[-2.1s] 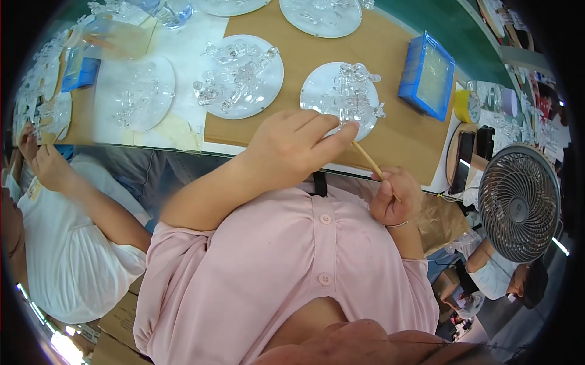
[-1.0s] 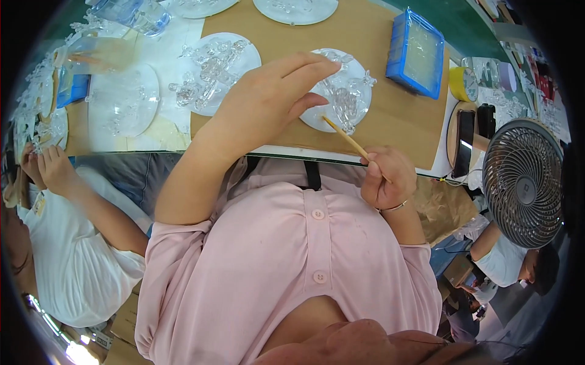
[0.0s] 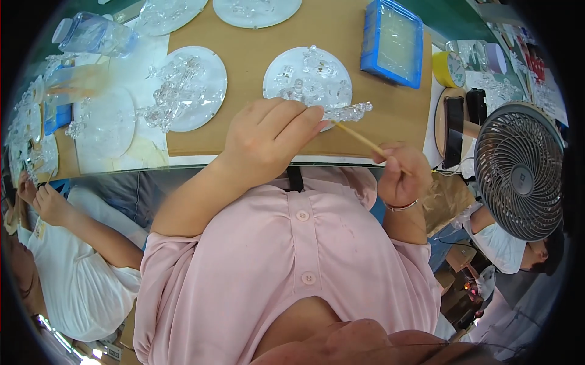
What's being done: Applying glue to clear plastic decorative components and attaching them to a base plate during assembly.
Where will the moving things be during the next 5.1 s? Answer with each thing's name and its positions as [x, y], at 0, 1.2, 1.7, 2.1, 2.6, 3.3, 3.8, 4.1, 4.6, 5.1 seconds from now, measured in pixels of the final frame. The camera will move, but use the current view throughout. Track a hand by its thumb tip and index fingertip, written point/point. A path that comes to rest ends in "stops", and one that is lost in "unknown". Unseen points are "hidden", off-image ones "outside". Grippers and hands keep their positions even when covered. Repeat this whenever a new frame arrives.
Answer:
wooden glue brush: [364, 141] [376, 97] [372, 106] [349, 133] [374, 127] [347, 135] [371, 139] [377, 125] [410, 159] [416, 122]
white base plate with clear cross and figures: [308, 88] [295, 82] [299, 84] [301, 83] [302, 85] [295, 81] [316, 72] [308, 83] [327, 113] outside
left hand: [316, 127]/[318, 110] [290, 107]/[285, 95] [297, 106]/[294, 95] [307, 108]/[302, 95] [313, 108]/[304, 98] [315, 109]/[313, 99] [328, 119]/[331, 108] [308, 113]/[310, 101] [331, 105]/[326, 90] unknown
right hand: [394, 153]/[391, 151] [388, 97]/[387, 97] [385, 105]/[383, 105] [369, 140]/[370, 139] [394, 128]/[392, 125] [377, 147]/[375, 145] [387, 156]/[386, 148] [388, 131]/[389, 131] [435, 175]/[436, 172] [397, 157]/[400, 148]

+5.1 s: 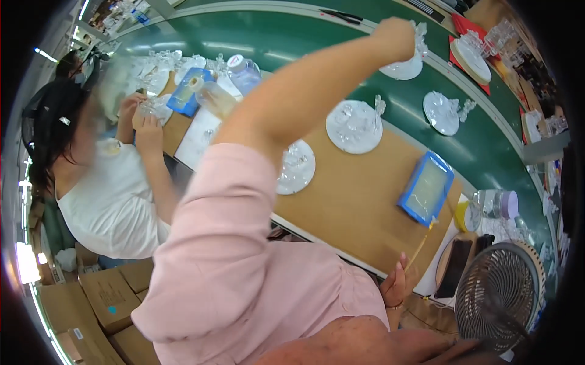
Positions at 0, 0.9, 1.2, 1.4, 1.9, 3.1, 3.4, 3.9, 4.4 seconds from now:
wooden glue brush: [419, 248] [421, 255] [427, 253] [426, 250] [424, 239] [419, 244] [362, 242] [354, 226] [341, 213]
white base plate with clear cross and figures: [403, 60] [414, 101] [419, 124] [421, 144] stops
white base plate with clear cross and figures: [443, 112] [476, 107] [410, 114] [332, 154] [333, 196] [342, 199] stops
left hand: [404, 48]/[402, 42] [474, 91]/[474, 90] [448, 86]/[443, 78] [359, 206]/[374, 191] [333, 178]/[340, 165] [333, 185]/[338, 176] [332, 185]/[338, 177] stops
right hand: [395, 271]/[398, 263] [394, 269]/[398, 265] [400, 271]/[406, 264] [393, 279]/[400, 269] [430, 271]/[435, 258] [449, 272]/[442, 266] [371, 261]/[378, 256] [354, 242]/[362, 238] [353, 229]/[362, 224]

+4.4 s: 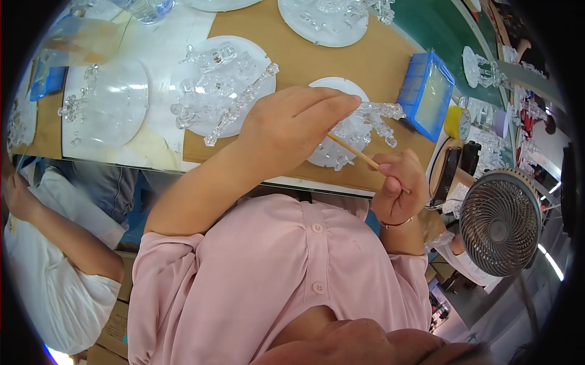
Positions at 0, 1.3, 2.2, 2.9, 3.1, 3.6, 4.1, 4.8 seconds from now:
wooden glue brush: [355, 151] [372, 130] [414, 145] [406, 152] [398, 176] [441, 141] [417, 157] [406, 164]
white base plate with clear cross and figures: [338, 123] [342, 121] [353, 125] [355, 127] [354, 126] [361, 123] stops
left hand: [332, 113]/[354, 100] [325, 122]/[355, 101] [332, 110]/[351, 99] [327, 101]/[335, 89] [328, 98]/[332, 87] [332, 98]/[337, 82] [324, 98]/[330, 87] [326, 107]/[326, 99]
right hand: [388, 181]/[388, 165] [375, 145]/[388, 145] [429, 152]/[423, 146] [417, 171]/[415, 166] [412, 194]/[408, 186] [456, 151]/[451, 145] [430, 169]/[423, 163] [423, 179]/[414, 171]

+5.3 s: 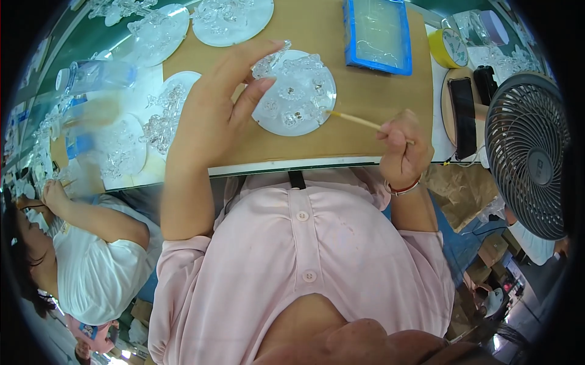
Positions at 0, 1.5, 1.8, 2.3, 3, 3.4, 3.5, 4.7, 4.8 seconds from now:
wooden glue brush: [366, 123] [326, 131] [364, 124] [345, 145] [353, 132] [365, 142] [384, 137] [434, 84] [434, 106]
white base plate with clear cross and figures: [292, 93] [284, 92] [292, 90] [291, 90] [295, 97] [312, 93] stops
left hand: [273, 83]/[272, 47] [285, 135]/[268, 71] [310, 133]/[276, 74] [270, 106]/[265, 68] [296, 127]/[285, 117] [297, 94]/[279, 74] [295, 46]/[276, 20] [316, 73]/[330, 45] [291, 89]/[298, 61]
right hand: [390, 129]/[385, 124] [347, 152]/[347, 144] [387, 142]/[385, 134] [369, 163]/[368, 154] [366, 141]/[368, 136] [392, 157]/[390, 148] [411, 158]/[405, 148] [466, 100]/[456, 94] [470, 129]/[458, 117]

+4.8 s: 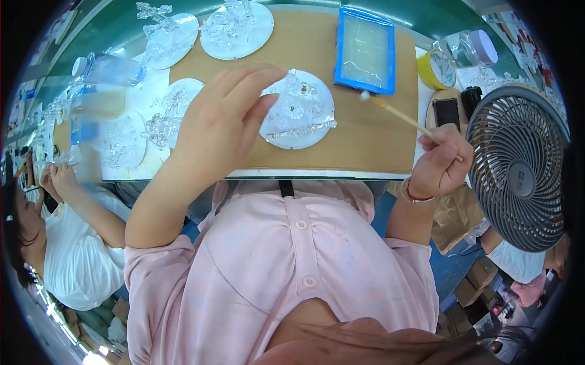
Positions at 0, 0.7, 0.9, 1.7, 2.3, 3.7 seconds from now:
wooden glue brush: [411, 122] [354, 146] [359, 142] [362, 142] [319, 172] [407, 157]
white base plate with clear cross and figures: [295, 109] [290, 117] [292, 115] [295, 117] [297, 117] [351, 26]
left hand: [278, 102]/[285, 78] [279, 132]/[277, 115] [291, 137]/[285, 121] [301, 139]/[296, 129] [308, 145]/[298, 136] [352, 5]/[341, 0]
right hand: [445, 143]/[435, 133] [374, 154]/[371, 151] [376, 155]/[374, 150] [383, 161]/[381, 156] [341, 190]/[340, 184] [436, 202]/[445, 196]

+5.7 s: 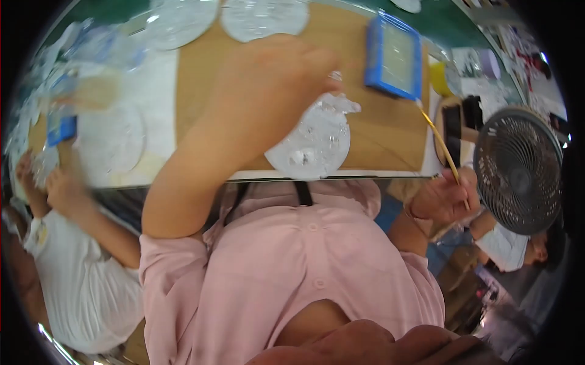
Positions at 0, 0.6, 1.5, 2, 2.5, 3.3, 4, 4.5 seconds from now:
wooden glue brush: [442, 149] [430, 100] [450, 138] [370, 154] [357, 135] [331, 141] [362, 110] [364, 140]
white base plate with clear cross and figures: [309, 137] [330, 109] [325, 106] [324, 108] [318, 105] [313, 106] [322, 103] [328, 103]
left hand: [331, 93]/[332, 74] [314, 93]/[317, 75] [295, 96]/[294, 75] [295, 95]/[303, 79] [301, 93]/[308, 83] [310, 100]/[312, 92] [308, 100]/[312, 92] [302, 99]/[306, 91]
right hand: [463, 191]/[464, 184] [450, 106]/[452, 102] [486, 162]/[483, 158] [383, 169]/[389, 160] [376, 152]/[382, 147] [335, 153]/[348, 146] [366, 117]/[376, 113] [378, 159]/[381, 156]

